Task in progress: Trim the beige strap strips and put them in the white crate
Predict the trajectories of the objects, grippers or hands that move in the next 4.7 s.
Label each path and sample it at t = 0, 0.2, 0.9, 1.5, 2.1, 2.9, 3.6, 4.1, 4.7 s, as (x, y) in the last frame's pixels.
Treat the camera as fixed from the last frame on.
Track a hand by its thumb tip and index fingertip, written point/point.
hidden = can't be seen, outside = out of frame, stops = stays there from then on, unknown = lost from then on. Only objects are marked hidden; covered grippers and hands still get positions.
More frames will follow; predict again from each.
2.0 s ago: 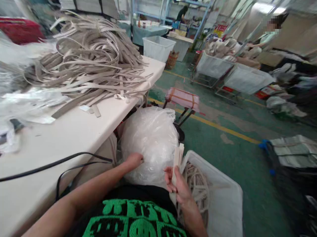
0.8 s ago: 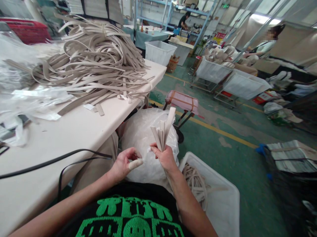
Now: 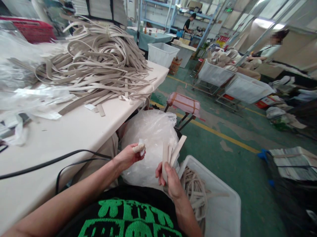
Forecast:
bunch of beige strap strips: (168, 160) (164, 170) (159, 169) (165, 175) (165, 155) (156, 159) (159, 160) (163, 160) (152, 176)
clear plastic sleeve: (142, 146) (141, 144) (142, 144) (144, 150) (140, 113) (143, 145) (143, 149) stops
left hand: (146, 145)/(143, 151) (145, 141)/(144, 146) (145, 143)/(146, 146) (150, 156)/(150, 159) (155, 142)/(157, 141) (152, 159)/(150, 161) (153, 159)/(151, 161) (153, 158)/(149, 159) (150, 158)/(145, 159)
right hand: (165, 163)/(156, 171) (157, 175)/(152, 186) (152, 171)/(149, 182) (156, 178)/(155, 189) (158, 156)/(153, 164) (154, 164)/(151, 173) (155, 164)/(152, 173) (155, 163)/(154, 175) (155, 170)/(150, 167)

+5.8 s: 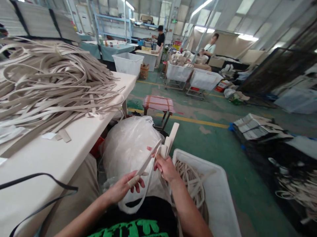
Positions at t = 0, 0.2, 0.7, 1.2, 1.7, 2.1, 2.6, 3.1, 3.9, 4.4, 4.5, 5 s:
bunch of beige strap strips: (163, 151) (169, 150) (175, 170) (195, 177) (212, 183) (180, 167) (150, 149) (146, 152) (142, 166) (143, 154) (146, 153) (136, 157)
clear plastic sleeve: (145, 168) (146, 168) (156, 180) hidden hidden hidden hidden hidden hidden hidden hidden hidden
clear plastic sleeve: hidden hidden hidden hidden hidden hidden (115, 154) (129, 159) (134, 163) (143, 172) (145, 175) (143, 191)
left hand: (140, 176)/(144, 181) (141, 179)/(144, 183) (154, 186)/(153, 189) (136, 163)/(138, 163) (137, 177)/(134, 165) (127, 163)/(128, 165) (125, 167)/(120, 149) (129, 179)/(134, 159) (134, 208)/(143, 176) (130, 192)/(137, 177) (128, 189)/(132, 175) (130, 203)/(139, 180)
right hand: (157, 153)/(152, 157) (160, 152)/(154, 155) (164, 172)/(160, 173) unknown

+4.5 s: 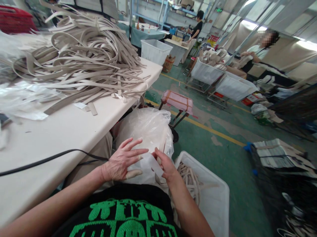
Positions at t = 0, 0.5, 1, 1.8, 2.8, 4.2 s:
bunch of beige strap strips: (161, 146) (151, 147) (159, 134) hidden (146, 153) (151, 151)
clear plastic sleeve: (156, 167) (154, 181) (144, 154) (131, 139) (138, 144) (139, 139)
left hand: (141, 174)/(146, 163) (140, 186)/(152, 169) (141, 164)/(141, 158) (137, 140)/(135, 143) (144, 148)/(142, 155) (143, 151)/(144, 158)
right hand: (154, 147)/(149, 159) (141, 152)/(140, 159) (146, 141)/(145, 144) unknown

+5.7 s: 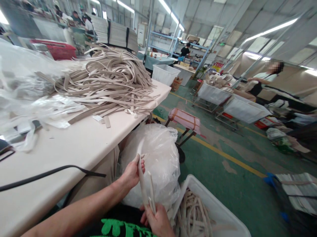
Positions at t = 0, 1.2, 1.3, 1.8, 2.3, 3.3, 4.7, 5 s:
bunch of beige strap strips: (148, 194) (155, 175) (152, 172) (146, 177) (147, 168) (147, 162) stops
clear plastic sleeve: (141, 161) (147, 154) (143, 151) (140, 150) (136, 149) (138, 146) (139, 151) (140, 152)
left hand: (140, 154)/(143, 156) (152, 167)/(152, 170) (148, 161)/(151, 165) (144, 149)/(144, 148) (145, 159)/(146, 163) (143, 154)/(145, 157) (144, 156)/(146, 160) (145, 162)/(146, 168)
right hand: (146, 201)/(140, 211) (153, 173)/(145, 176) (151, 171)/(143, 179) (145, 177)/(139, 183) (145, 164)/(141, 172) stops

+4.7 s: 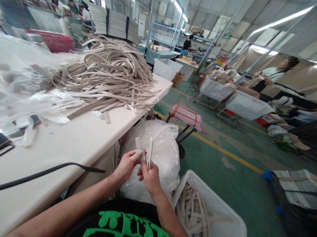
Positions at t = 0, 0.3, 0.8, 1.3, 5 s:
bunch of beige strap strips: (147, 158) (147, 158) (145, 159) (192, 178) (159, 156)
clear plastic sleeve: (139, 147) (140, 148) (142, 154) (186, 164) hidden
left hand: (144, 152)/(146, 156) (145, 158)/(146, 164) (141, 138)/(144, 141) (136, 129)/(142, 132) (79, 130)/(82, 127)
right hand: (143, 160)/(139, 166) (144, 159)/(140, 166) (144, 166)/(141, 172) (187, 181)/(181, 184) (146, 164)/(139, 169)

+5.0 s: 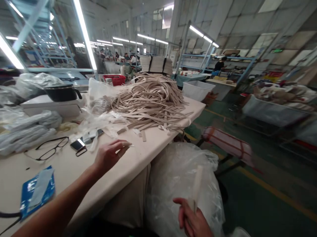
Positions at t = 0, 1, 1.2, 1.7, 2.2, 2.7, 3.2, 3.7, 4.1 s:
bunch of beige strap strips: (196, 191) (182, 169) (185, 168) (176, 210) (172, 207) (169, 206) (173, 207) (175, 202) (173, 199)
clear plastic sleeve: (130, 145) (170, 194) (171, 192) (161, 170) (162, 169) (161, 168) (167, 173) (167, 171) (166, 175)
left hand: (128, 147)/(130, 145) (172, 209)/(173, 212) (174, 208)/(172, 211) (165, 169)/(165, 172) (166, 170)/(166, 174) (167, 172)/(167, 176) (176, 194)/(174, 201) (177, 194)/(176, 203) (173, 191)/(173, 198)
right hand: (181, 198)/(171, 201) (170, 179)/(167, 182) (174, 176)/(171, 181) (172, 222)/outside (168, 219)/outside (165, 220)/outside (171, 214)/(166, 219) (181, 211)/(175, 221) (179, 209)/(175, 220)

